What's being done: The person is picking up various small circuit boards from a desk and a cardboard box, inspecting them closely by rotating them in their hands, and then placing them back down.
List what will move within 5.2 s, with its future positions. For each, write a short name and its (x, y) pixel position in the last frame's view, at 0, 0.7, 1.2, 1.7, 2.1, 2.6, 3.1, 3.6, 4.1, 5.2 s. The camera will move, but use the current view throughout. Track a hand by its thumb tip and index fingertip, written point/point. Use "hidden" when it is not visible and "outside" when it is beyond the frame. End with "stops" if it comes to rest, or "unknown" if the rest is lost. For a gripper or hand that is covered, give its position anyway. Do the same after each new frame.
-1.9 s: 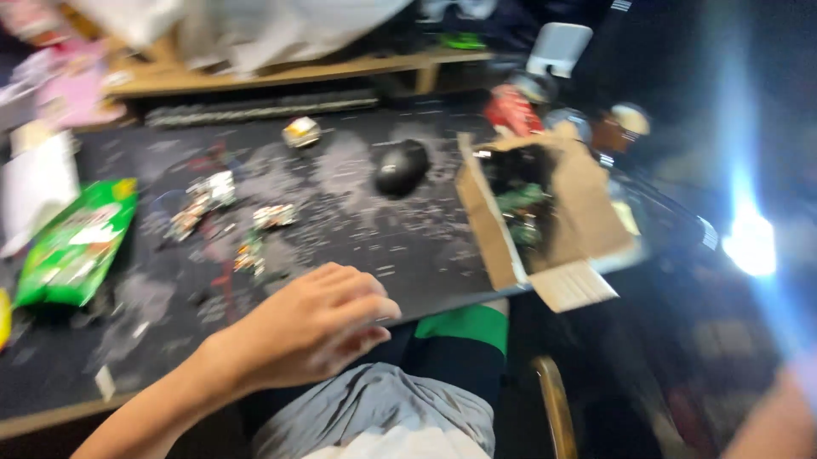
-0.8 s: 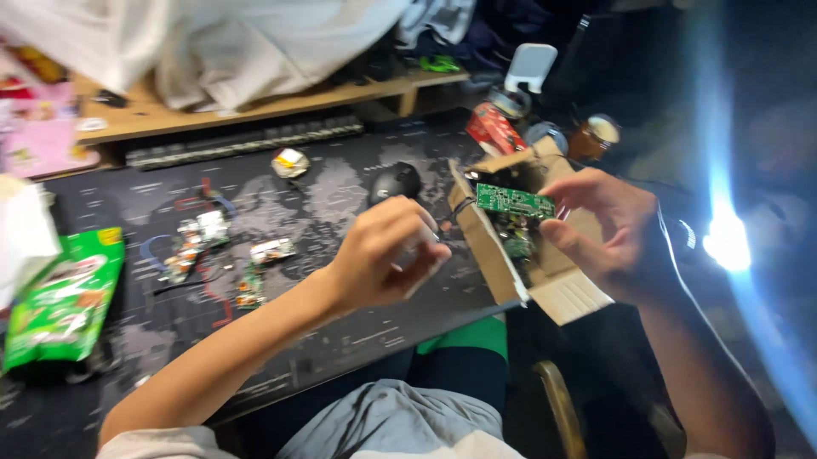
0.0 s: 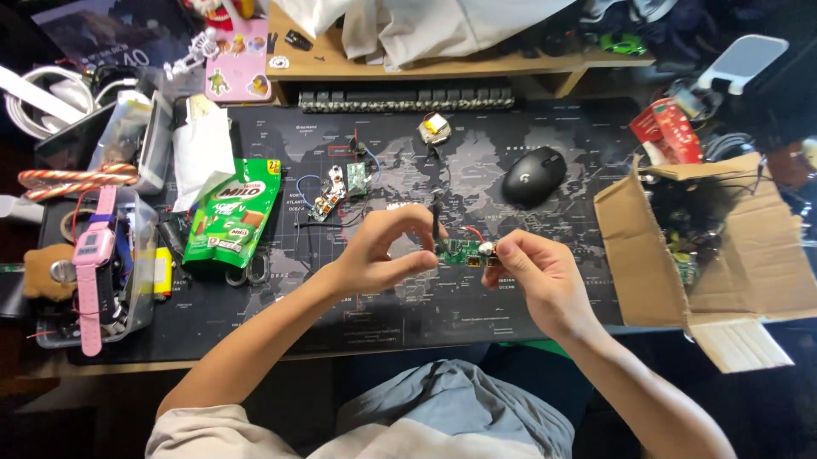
green circuit board with orange USB ports and red wire: (468, 254) (462, 263) (466, 273) (466, 276) (466, 275) (465, 274) (445, 243) (370, 172) (364, 175) (380, 178)
left hand: (439, 256)/(439, 235) (443, 274)/(427, 251) (441, 284)/(434, 252) (439, 285)/(424, 255) (442, 283)/(438, 250) (441, 274)/(439, 248) (430, 251)/(426, 231) (367, 177)/(353, 164) (340, 166)/(332, 150) (442, 256)/(446, 237)
right hand: (502, 242)/(488, 269) (498, 253)/(478, 275) (500, 260)/(480, 269) (496, 261)/(481, 273) (497, 260)/(480, 273) (498, 257)/(481, 278) (505, 247)/(478, 243) (795, 246)/(802, 225) (709, 242)/(720, 236) (572, 292)/(570, 268)

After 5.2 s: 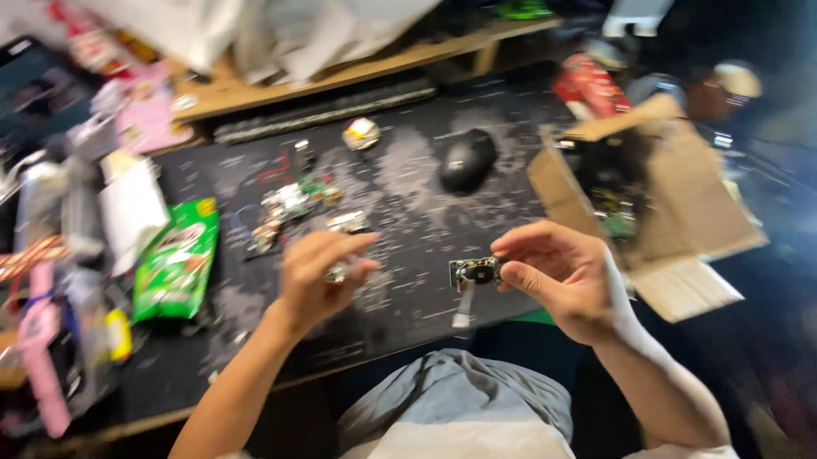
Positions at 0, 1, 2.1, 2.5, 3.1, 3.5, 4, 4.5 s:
small dark green circuit board with round black part: (476, 272) (342, 241) (358, 232) (356, 230) (352, 235) stops
left hand: (376, 261)/(376, 240) (340, 262)/(327, 231) (335, 231)/(344, 260) (328, 220)/(341, 251) (332, 231)/(337, 240) (325, 226)/(332, 212) (333, 230)/(344, 213) (337, 234)/(351, 221)
right hand: (503, 271)/(498, 247) (372, 240)/(355, 216) (372, 241)/(355, 231) (372, 230)/(354, 229) (363, 251)/(354, 228) (358, 253)/(353, 221) (358, 250)/(354, 222) (357, 257)/(355, 231)

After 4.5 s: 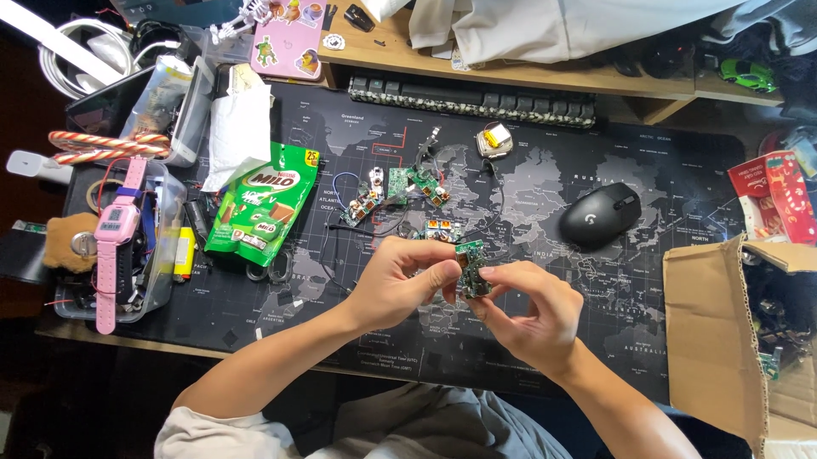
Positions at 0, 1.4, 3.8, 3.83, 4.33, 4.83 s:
small dark green circuit board with round black part: (471, 269) (474, 272) (435, 224) (433, 225) (427, 230) (427, 211)
left hand: (456, 263)/(474, 254) (463, 283)/(467, 271) (431, 223)/(430, 223) (429, 223)/(428, 222) (425, 222)/(424, 229) (422, 208)/(424, 200)
right hand: (468, 297)/(483, 274) (491, 290)/(501, 244) unknown

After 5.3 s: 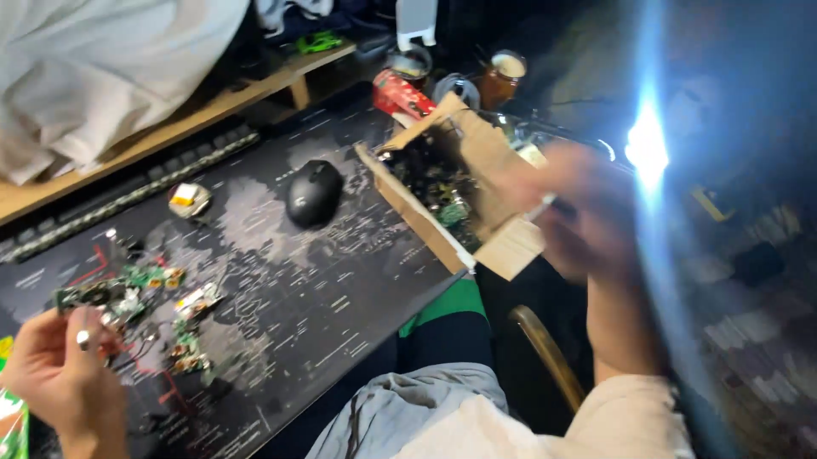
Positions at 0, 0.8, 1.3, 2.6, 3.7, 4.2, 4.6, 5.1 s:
small dark green circuit board with round black part: (87, 297) (103, 310) (105, 332) (91, 313) stops
long green circuit board with copper USB ports and ribbon cable: hidden (487, 182) (522, 144) (234, 308) (233, 404) (231, 412) stops
left hand: (84, 307)/(78, 317) (84, 304)/(81, 316) (70, 303)/(63, 331) (195, 324)/(211, 322) (222, 358)/(217, 384) (224, 366)/(222, 389) (221, 370)/(222, 391) (221, 381)/(225, 392)
right hand: (544, 221)/(527, 208) (504, 190)/(506, 168) (530, 159)/(556, 137) (260, 275)/(245, 265) (393, 289)/(403, 303) (412, 345)/(424, 364) unknown

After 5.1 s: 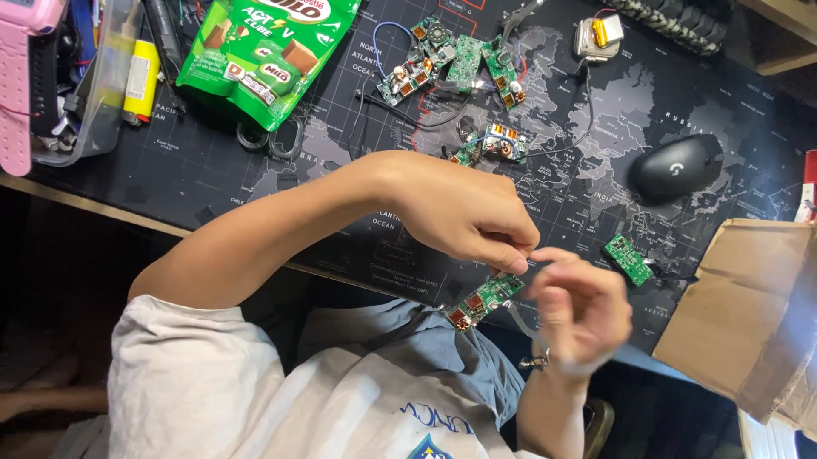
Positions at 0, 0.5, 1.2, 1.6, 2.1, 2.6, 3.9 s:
long green circuit board with copper USB ports and ribbon cable: (485, 300) (532, 255) (583, 226) (591, 234) (595, 232) (588, 218) (579, 273)
left hand: (520, 269)/(492, 267) (556, 203)/(514, 224) (566, 190)/(547, 221) (569, 200)/(552, 233) (573, 202)/(547, 228) (568, 193)/(544, 214) (615, 274)/(626, 264)
right hand: (556, 288)/(559, 275) (565, 268)/(566, 249) (610, 259)/(591, 244) (633, 264)/(595, 248) (627, 264)/(609, 239) (609, 248)/(610, 227) (544, 271)/(545, 268)

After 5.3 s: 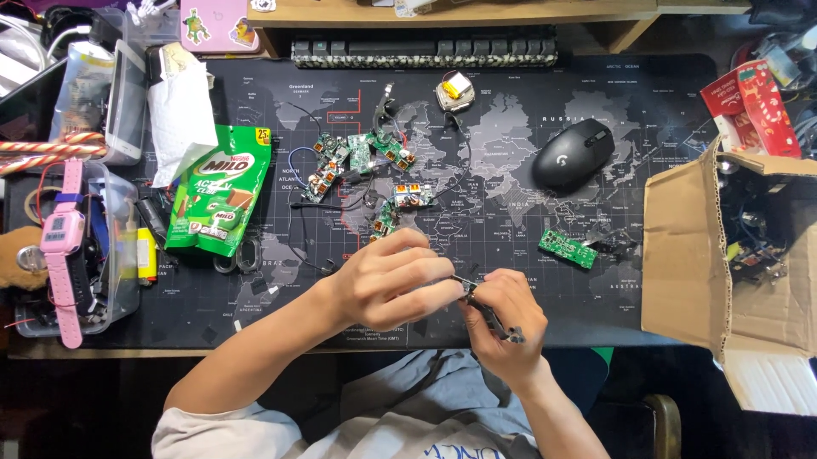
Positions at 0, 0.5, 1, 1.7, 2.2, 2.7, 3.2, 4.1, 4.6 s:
long green circuit board with copper USB ports and ribbon cable: (467, 288) (468, 287) (367, 178) (358, 157) stops
green circuit board with yellow USB ports and black wires: (567, 249) (567, 249) (578, 247) (513, 246) (486, 252) (482, 257) (480, 277) stops
left hand: (434, 297)/(456, 286) (436, 297)/(456, 287) (374, 149)/(375, 156) (438, 218)/(449, 196) (460, 260)/(466, 224) (459, 268)/(460, 234) (457, 292)/(455, 259) (452, 294)/(453, 258) (448, 302)/(447, 256)
right hand: (464, 302)/(470, 306) (464, 301)/(468, 303) (567, 254)/(586, 237) (538, 234)/(526, 273) (523, 227)/(489, 272) (533, 234)/(496, 277) (522, 257)/(500, 296) (522, 268)/(497, 311) (526, 270)/(504, 310)

